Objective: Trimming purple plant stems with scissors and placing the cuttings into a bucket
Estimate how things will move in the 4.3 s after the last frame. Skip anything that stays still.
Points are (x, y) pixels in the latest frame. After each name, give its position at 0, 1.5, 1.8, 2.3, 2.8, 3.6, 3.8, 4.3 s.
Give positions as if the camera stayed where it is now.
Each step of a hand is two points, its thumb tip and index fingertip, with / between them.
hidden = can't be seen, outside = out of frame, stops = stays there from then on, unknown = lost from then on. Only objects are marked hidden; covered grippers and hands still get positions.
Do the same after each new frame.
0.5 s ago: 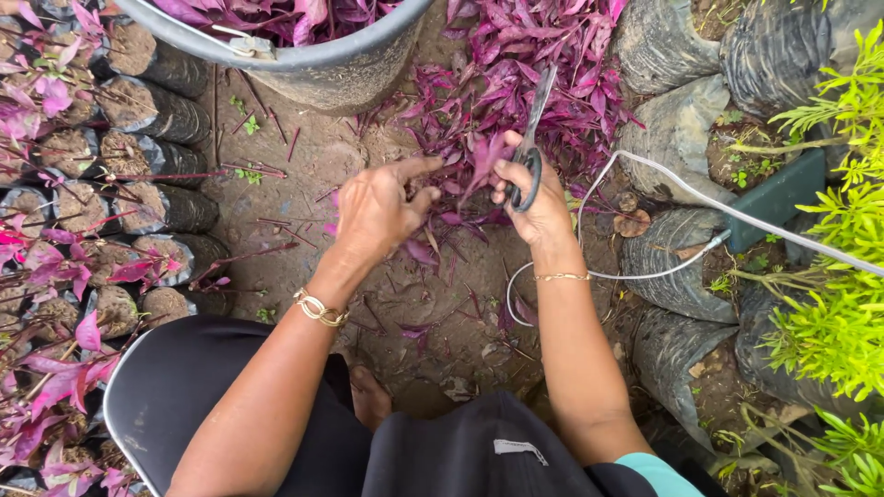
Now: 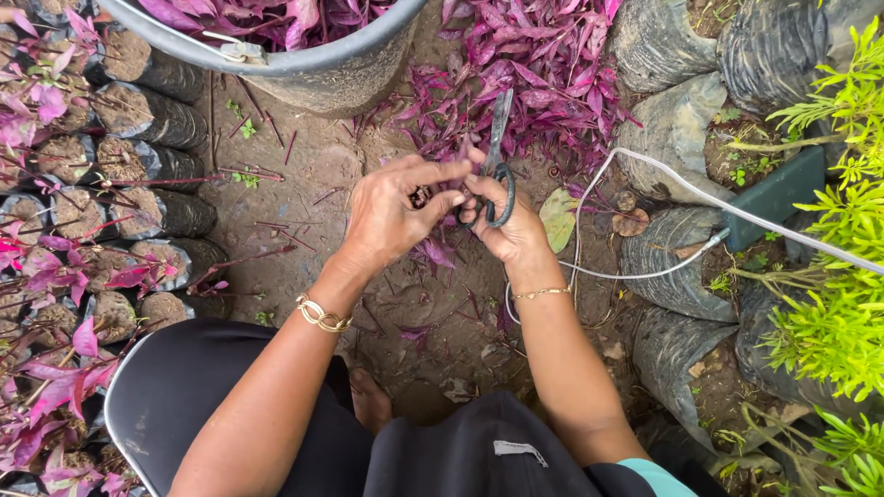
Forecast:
black-handled scissors: (495, 159) (502, 218) (501, 215) (523, 183) (531, 172) (495, 228) (495, 231) (504, 130)
bunch of purple cuttings: (425, 228) (425, 233) (423, 234) (412, 214) (428, 236) (424, 230) (424, 232) (407, 233)
left hand: (454, 193)/(465, 167) (452, 197)/(462, 194) (450, 196)/(458, 193) (415, 160)/(424, 156) (459, 204)/(457, 188) (442, 198)/(455, 191) (441, 199)/(453, 190) (429, 196)/(435, 191)
right hand: (467, 178)/(473, 167) (498, 263)/(476, 205) (495, 250)/(483, 212) (475, 217)/(499, 181) (491, 203)/(511, 161) (491, 273)/(472, 220) (489, 276)/(470, 220) (475, 146)/(496, 124)

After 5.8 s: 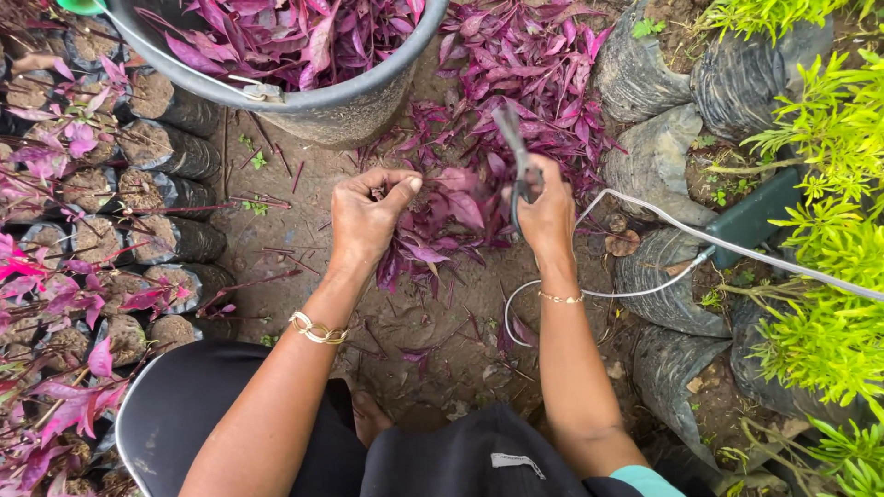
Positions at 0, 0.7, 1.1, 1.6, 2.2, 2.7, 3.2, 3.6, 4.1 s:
black-handled scissors: (521, 163) (475, 193) (492, 237) (498, 210) (494, 185) (563, 189) (488, 215) (477, 237) (465, 201)
bunch of purple cuttings: (410, 237) (415, 245) (410, 253) (406, 256) (414, 265) (428, 266) (423, 251) (409, 261) (359, 250)
purple leafy sprig: (463, 200) (441, 232) (445, 240) (440, 239) hidden hidden hidden hidden hidden
purple leafy sprig: hidden hidden hidden hidden (469, 232) (472, 229) (445, 225) (440, 237) hidden
left hand: (416, 188)/(418, 183) (434, 195)/(432, 186) (440, 216)/(446, 212) (436, 214)/(441, 214) (443, 222)/(426, 238) (459, 213)/(460, 213) (433, 210)/(441, 197) (424, 217)/(430, 207) (388, 201)/(374, 197)
right hand: (508, 189)/(525, 161) (442, 225)/(463, 173) (493, 281)/(465, 230) (491, 232)/(483, 210) (489, 210)/(499, 183) (511, 218)/(540, 173) (475, 251)/(465, 208) (468, 270)/(457, 229) (450, 228)/(461, 197)

